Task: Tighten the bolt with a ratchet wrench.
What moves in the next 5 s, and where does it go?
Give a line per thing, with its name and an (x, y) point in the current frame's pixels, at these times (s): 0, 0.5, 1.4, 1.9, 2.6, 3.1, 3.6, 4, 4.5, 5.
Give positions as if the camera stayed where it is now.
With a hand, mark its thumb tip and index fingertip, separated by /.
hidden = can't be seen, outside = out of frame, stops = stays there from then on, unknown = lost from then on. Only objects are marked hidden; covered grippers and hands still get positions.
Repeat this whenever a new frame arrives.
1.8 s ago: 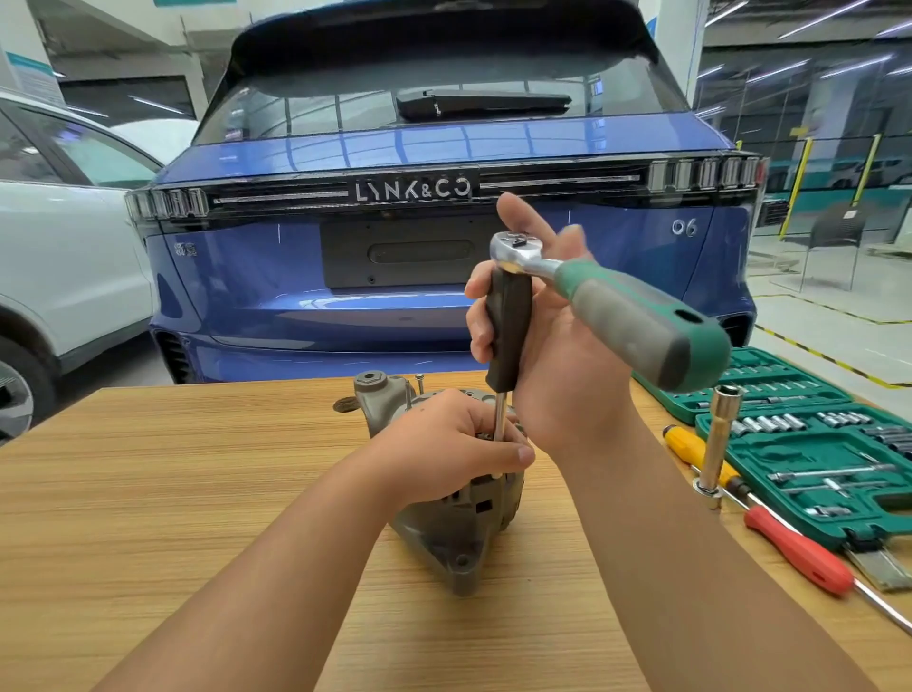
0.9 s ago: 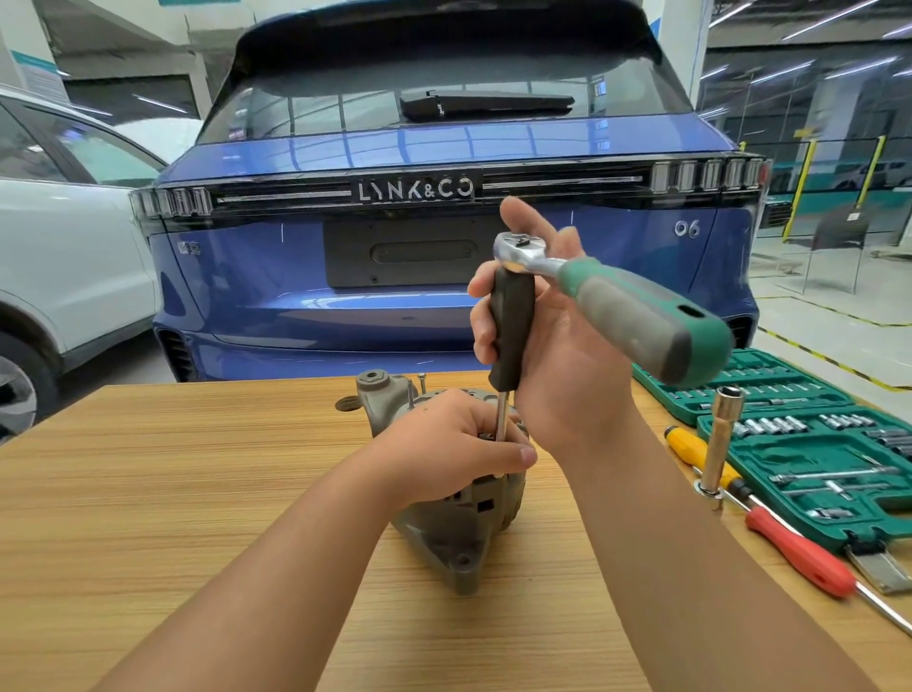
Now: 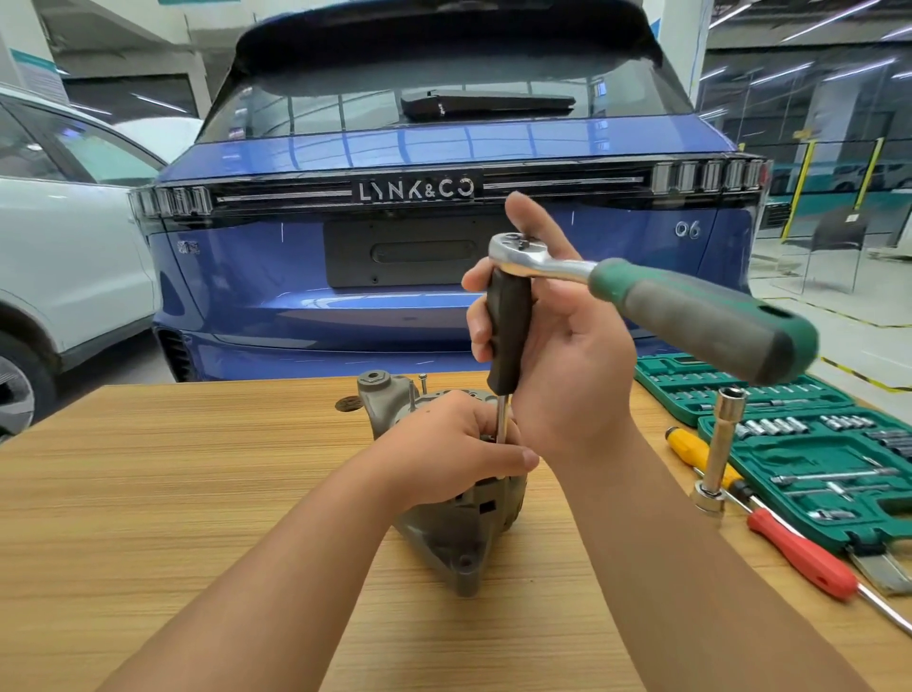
green-handled ratchet wrench with socket extension: (519, 255) (570, 248) (550, 249) (543, 252) (586, 242) (587, 250) (590, 284) (609, 274) (566, 190) (542, 202)
gray metal alternator: (452, 479) (453, 477) (455, 480) (454, 479) (457, 478) (457, 468) (459, 457) stops
left hand: (533, 453)/(524, 478) (542, 451)/(538, 462) (538, 453)/(534, 471) (550, 460)/(549, 446) (478, 391)/(466, 371) (477, 414)/(480, 417) (483, 377)/(475, 361) (509, 406)/(536, 424) (512, 455)/(527, 452) (542, 447)/(526, 454)
right hand: (516, 271)/(491, 205) (517, 250)/(523, 245) (515, 241)/(507, 245) (495, 263)/(519, 200) (534, 237)/(559, 171) (583, 237)/(549, 248) (573, 255)/(562, 307) (593, 241)/(577, 291) (553, 165)/(539, 206) (525, 181)/(513, 221)

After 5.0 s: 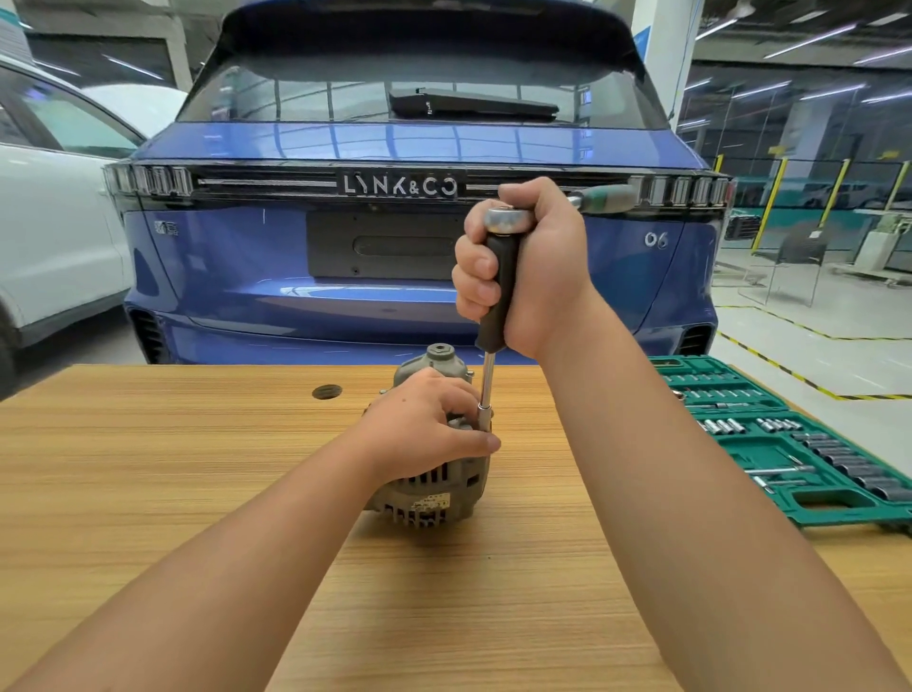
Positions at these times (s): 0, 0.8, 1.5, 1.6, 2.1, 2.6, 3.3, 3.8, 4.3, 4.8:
green-handled ratchet wrench with socket extension: (509, 221) (497, 226) (494, 221) (497, 222) (504, 226) (509, 226) (541, 231) (488, 226) (508, 228) (516, 229)
left hand: (503, 438)/(488, 444) (496, 401)/(483, 432) (498, 399)/(495, 429) (499, 400)/(500, 427) (503, 401)/(498, 435) (500, 396)/(499, 435) (503, 402)/(496, 440) (503, 399)/(503, 436) stops
right hand: (496, 200)/(483, 237) (502, 203)/(487, 201) (472, 238)/(496, 203) (467, 241)/(478, 190) (472, 214)/(518, 191) (470, 248)/(490, 191) (486, 222)/(494, 231) (454, 259)/(470, 196) (560, 211)/(486, 191) (514, 246)/(482, 241)

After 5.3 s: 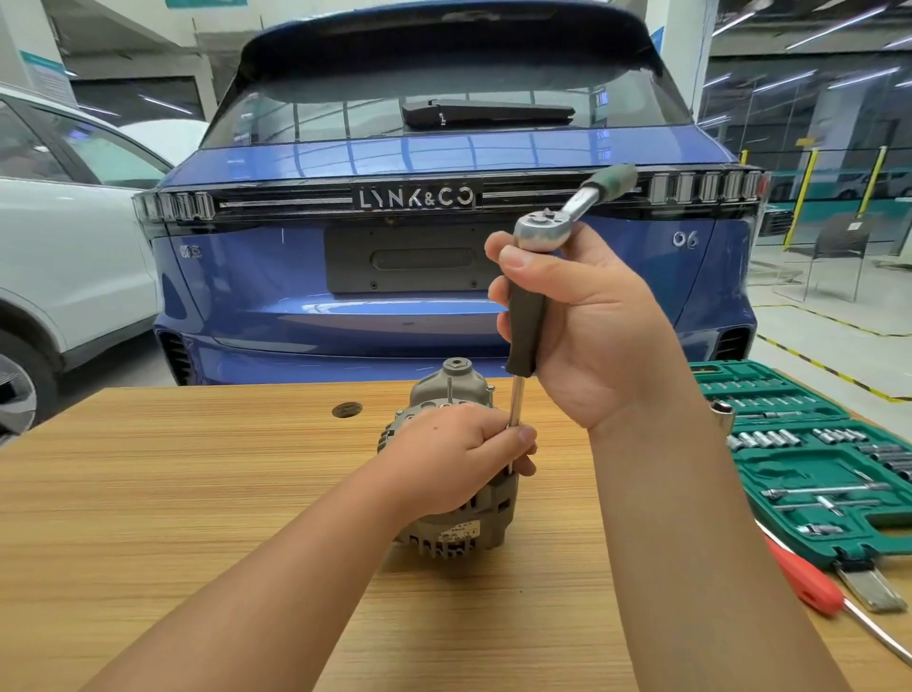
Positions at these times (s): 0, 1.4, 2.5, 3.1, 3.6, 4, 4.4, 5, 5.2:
green-handled ratchet wrench with socket extension: (542, 231) (562, 242) (537, 228) (539, 240) (533, 228) (536, 233) (511, 232) (568, 242) (538, 233)
left hand: (528, 419)/(536, 453) (534, 423)/(530, 467) (532, 413)/(532, 458) (531, 412)/(537, 454) (532, 415)/(529, 454) (531, 415)/(531, 459) (528, 409)/(526, 460) (535, 421)/(521, 469) (533, 420)/(533, 465)
right hand: (492, 265)/(506, 235) (580, 212)/(536, 204) (503, 208)/(503, 235) (529, 248)/(511, 213) (496, 215)/(493, 212) (533, 213)/(547, 215) (546, 243)/(495, 209) (510, 223)/(558, 203) (537, 214)/(508, 225)

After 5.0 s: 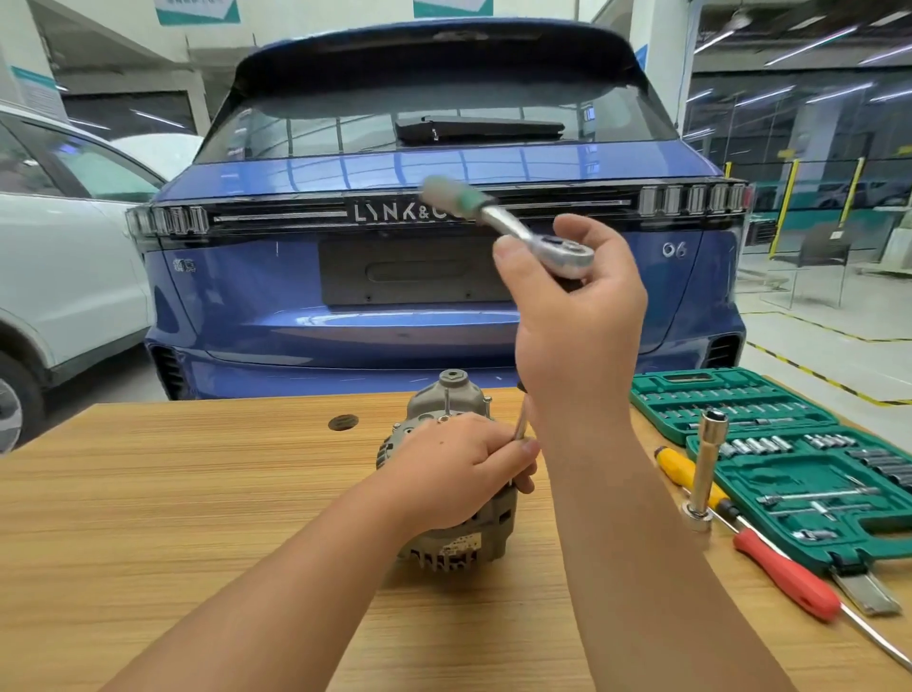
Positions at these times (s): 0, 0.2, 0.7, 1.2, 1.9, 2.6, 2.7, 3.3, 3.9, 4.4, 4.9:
green-handled ratchet wrench with socket extension: (563, 257) (533, 249) (524, 252) (524, 252) (533, 249) (556, 259) (541, 253) (541, 253) (524, 255) (563, 253) (536, 254)
left hand: (533, 432)/(520, 480) (531, 431)/(531, 477) (529, 427)/(532, 472) (529, 426)/(530, 473) (532, 431)/(534, 476) (531, 429)/(533, 474) (532, 430)/(532, 475) (527, 428)/(535, 473) (527, 428)/(529, 471) (532, 438)/(535, 473) (530, 433)/(537, 467)
right hand: (507, 239)/(552, 220) (532, 231)/(504, 241) (496, 264)/(494, 217) (528, 237)/(505, 230) (508, 255)/(536, 243) (573, 224)/(514, 222) (542, 228)/(526, 231) (502, 257)/(526, 231) (542, 236)/(518, 219) (555, 227)/(534, 247) (531, 243)/(549, 239)

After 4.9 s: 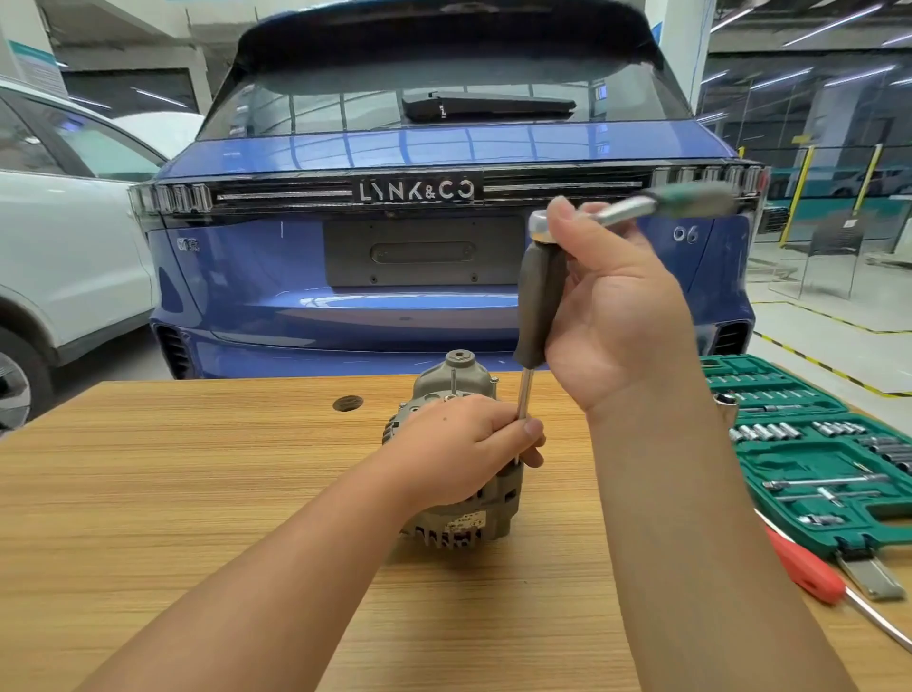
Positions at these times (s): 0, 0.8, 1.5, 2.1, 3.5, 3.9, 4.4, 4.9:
green-handled ratchet wrench with socket extension: (549, 227) (598, 238) (510, 236) (582, 242) (580, 245) (518, 232) (526, 232) (550, 233)
right hand: (544, 214)/(563, 212) (540, 206)/(570, 206) (544, 244)/(482, 211) (553, 210)/(549, 223) (552, 204)/(549, 229) (499, 254)/(493, 203) (536, 212)/(531, 208) (508, 247)/(525, 208)

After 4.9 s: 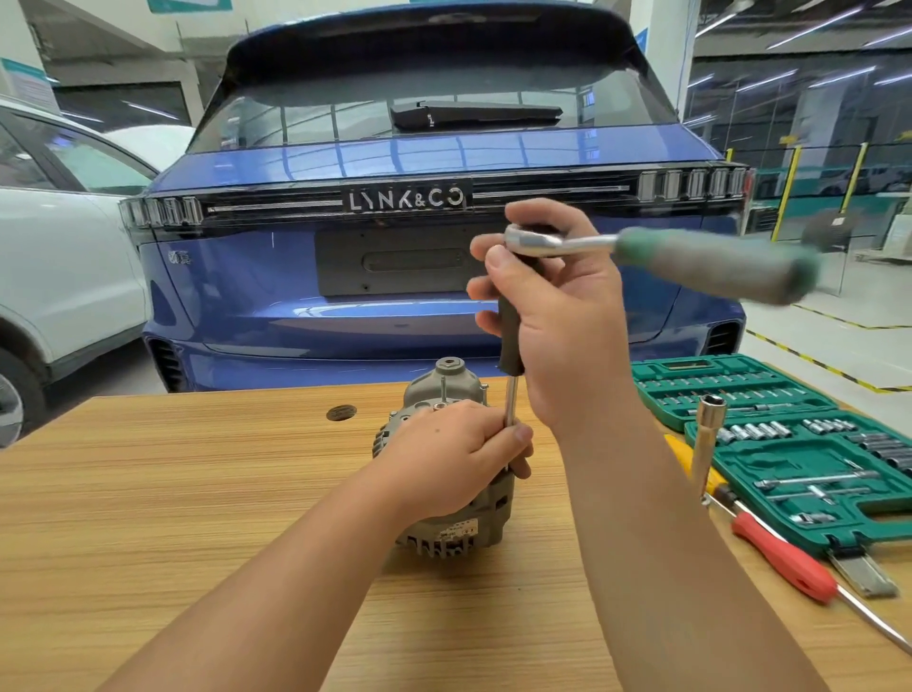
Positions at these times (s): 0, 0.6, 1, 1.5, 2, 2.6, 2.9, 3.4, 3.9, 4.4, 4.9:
green-handled ratchet wrench with socket extension: (532, 241) (544, 243) (506, 243) (518, 243) (556, 243) (506, 250) (524, 244) (514, 248) (522, 248) (519, 243) (523, 251)
right hand: (491, 256)/(505, 217) (506, 222)/(531, 217) (471, 267)/(480, 220) (576, 238)/(493, 208) (539, 231)/(535, 245) (501, 274)/(475, 228) (526, 228)/(514, 219) (478, 290)/(490, 243) (526, 248)/(495, 215) (508, 259)/(495, 251) (475, 281)/(490, 231)

